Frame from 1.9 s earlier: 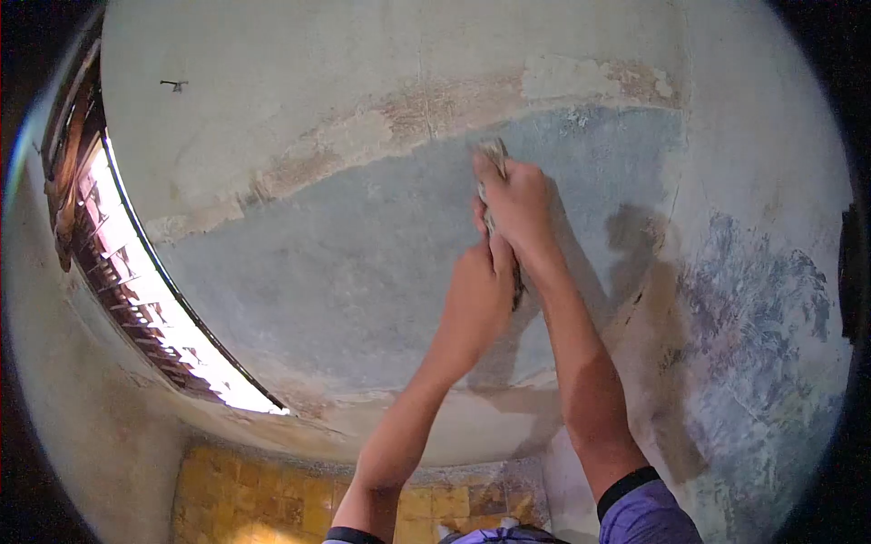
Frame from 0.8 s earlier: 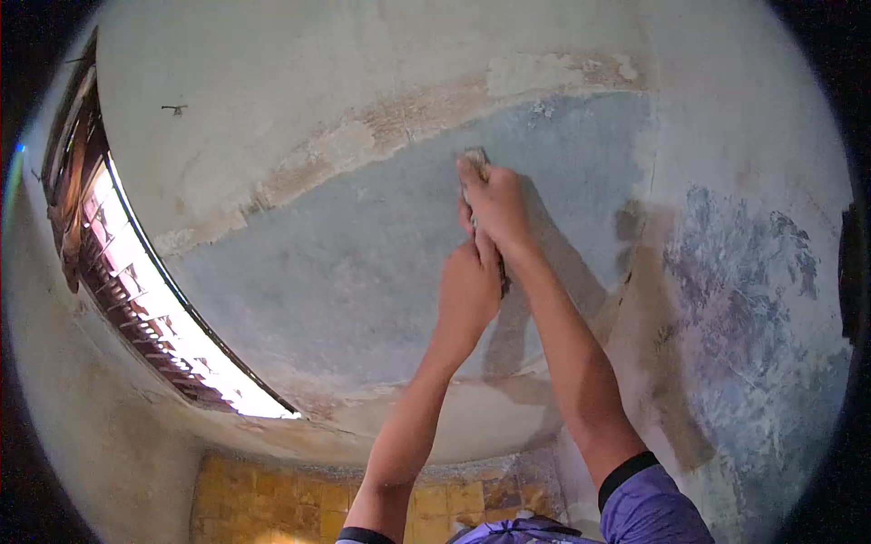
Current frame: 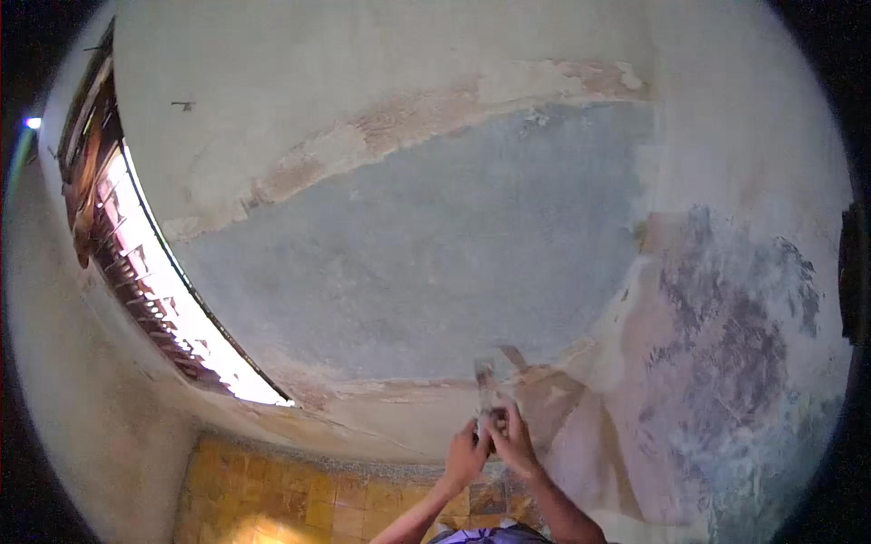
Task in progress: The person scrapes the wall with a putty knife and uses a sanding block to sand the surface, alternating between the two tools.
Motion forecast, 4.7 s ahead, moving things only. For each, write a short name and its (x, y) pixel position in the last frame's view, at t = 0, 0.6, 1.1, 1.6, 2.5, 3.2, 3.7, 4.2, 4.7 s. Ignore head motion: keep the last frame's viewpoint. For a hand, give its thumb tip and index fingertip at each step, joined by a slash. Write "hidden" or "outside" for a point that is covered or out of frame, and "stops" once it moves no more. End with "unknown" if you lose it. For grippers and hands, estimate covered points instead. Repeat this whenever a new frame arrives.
paint-crusted putty knife: (485, 408) (493, 423) (473, 413) (450, 225) (432, 196) (438, 214) (447, 202) (455, 204) (453, 212)
left hand: (488, 429)/(483, 423) (476, 440)/(476, 430) (462, 372)/(463, 378) (433, 196)/(444, 220) (413, 159)/(424, 185) (425, 167)/(441, 197) (436, 158)/(452, 189) stops
right hand: (488, 418)/(496, 401) (493, 432)/(481, 436) (473, 419)/(487, 393) (448, 242)/(447, 204) (420, 209)/(427, 176) (427, 220)/(434, 186) (437, 211)/(444, 175) stops

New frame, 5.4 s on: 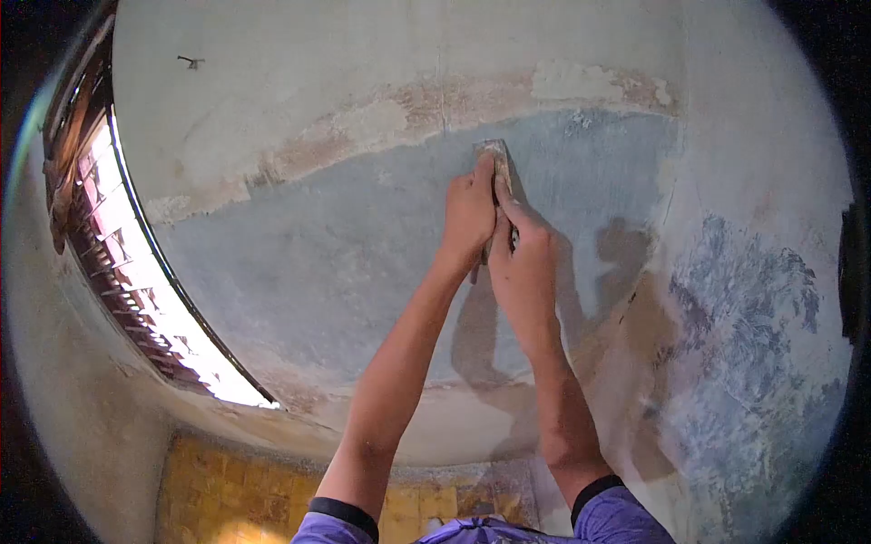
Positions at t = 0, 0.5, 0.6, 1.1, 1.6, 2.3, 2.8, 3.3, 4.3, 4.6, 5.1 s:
paint-crusted putty knife: (502, 208) (507, 196) (508, 207) (506, 192) (485, 260) (503, 461) (482, 433) (464, 252) (451, 207) (455, 210) (458, 197)
left hand: (489, 150)/(495, 189) (493, 142)/(496, 184) (495, 149)/(494, 180) (486, 139)/(491, 179) (470, 237)/(466, 217) (473, 473)/(480, 483) (488, 468)/(486, 468) (467, 304)/(474, 314) (459, 248)/(466, 254) (458, 249)/(465, 252) (464, 241)/(469, 249)
right hand: (501, 208)/(499, 180) (509, 200)/(506, 171) (507, 204)/(506, 175) (508, 198)/(503, 169) (482, 286)/(486, 250) (502, 469)/(506, 471) (482, 429)/(479, 433) (464, 180)/(468, 208) (458, 139)/(456, 165) (460, 141)/(460, 163) (455, 128)/(457, 160)

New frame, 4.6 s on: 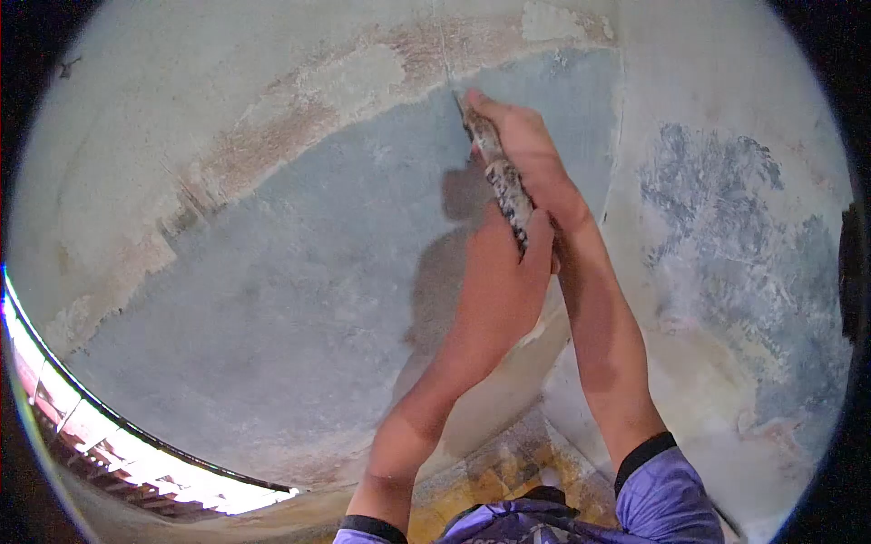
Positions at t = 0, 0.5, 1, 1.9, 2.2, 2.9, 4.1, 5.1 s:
paint-crusted putty knife: (497, 170) (502, 153) (498, 167) (497, 157) (498, 152) (497, 162) (498, 123) (515, 153)
left hand: (543, 209)/(532, 214) (546, 198)/(534, 210) (540, 208)/(530, 223) (540, 207)/(525, 221) (536, 202)/(521, 215) (536, 202)/(530, 215) (543, 156)/(535, 179) (553, 184)/(542, 210)
right hand: (470, 89)/(464, 119) (468, 73)/(471, 112) (472, 80)/(474, 116) (478, 79)/(480, 117) (480, 76)/(478, 110) (473, 84)/(479, 116) (482, 36)/(477, 68) (495, 68)/(493, 102)

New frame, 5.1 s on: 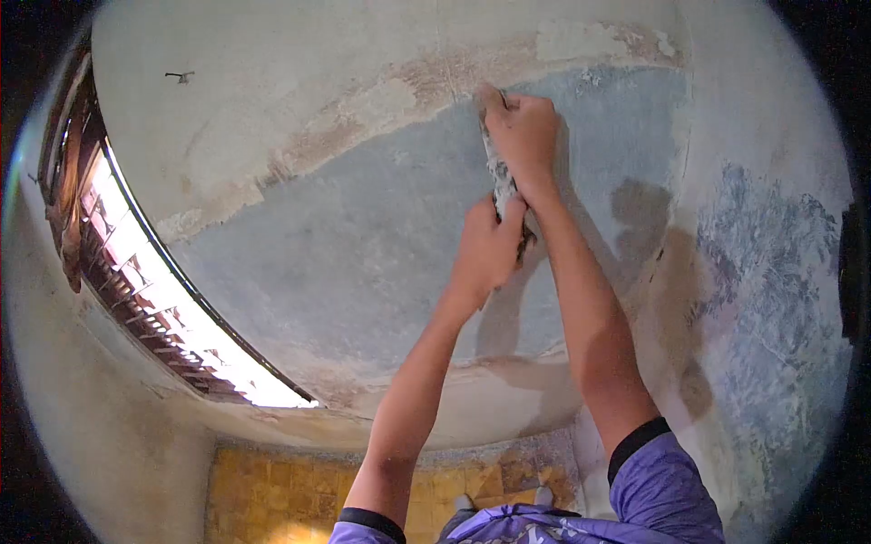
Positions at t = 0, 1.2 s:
paint-crusted putty knife: (499, 169) (493, 199)
left hand: (522, 201)/(523, 223) (503, 237)/(510, 257)
right hand: (488, 94)/(498, 121) (484, 156)/(477, 184)

